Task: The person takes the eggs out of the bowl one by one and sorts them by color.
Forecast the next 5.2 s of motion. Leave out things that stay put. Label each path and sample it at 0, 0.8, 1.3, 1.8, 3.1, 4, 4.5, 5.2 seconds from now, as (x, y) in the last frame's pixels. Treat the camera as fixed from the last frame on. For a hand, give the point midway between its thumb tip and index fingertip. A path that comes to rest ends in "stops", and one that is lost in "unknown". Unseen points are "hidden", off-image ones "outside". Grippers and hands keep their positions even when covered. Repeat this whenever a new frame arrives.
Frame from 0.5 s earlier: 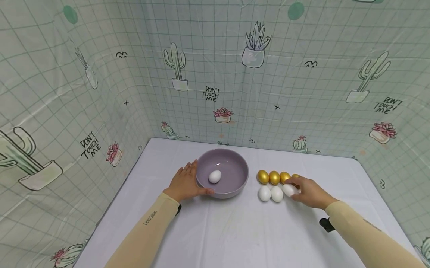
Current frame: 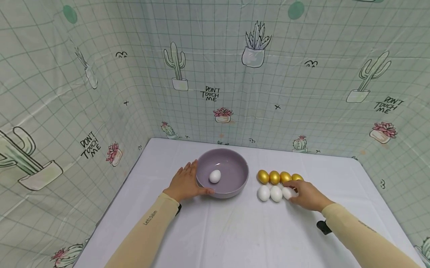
right hand: (286, 192) (287, 192) (288, 190) (281, 174) (228, 169) (219, 173) (216, 177) (214, 181)

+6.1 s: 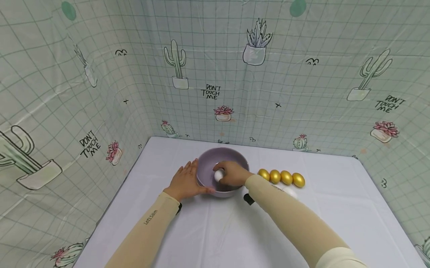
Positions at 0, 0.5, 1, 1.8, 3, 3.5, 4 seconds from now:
white egg: (219, 176) (227, 169) (242, 168) (280, 175) (302, 188) (303, 194) (302, 196)
right hand: (219, 175) (226, 168) (240, 169) (277, 175) (298, 188) (299, 192) (298, 196)

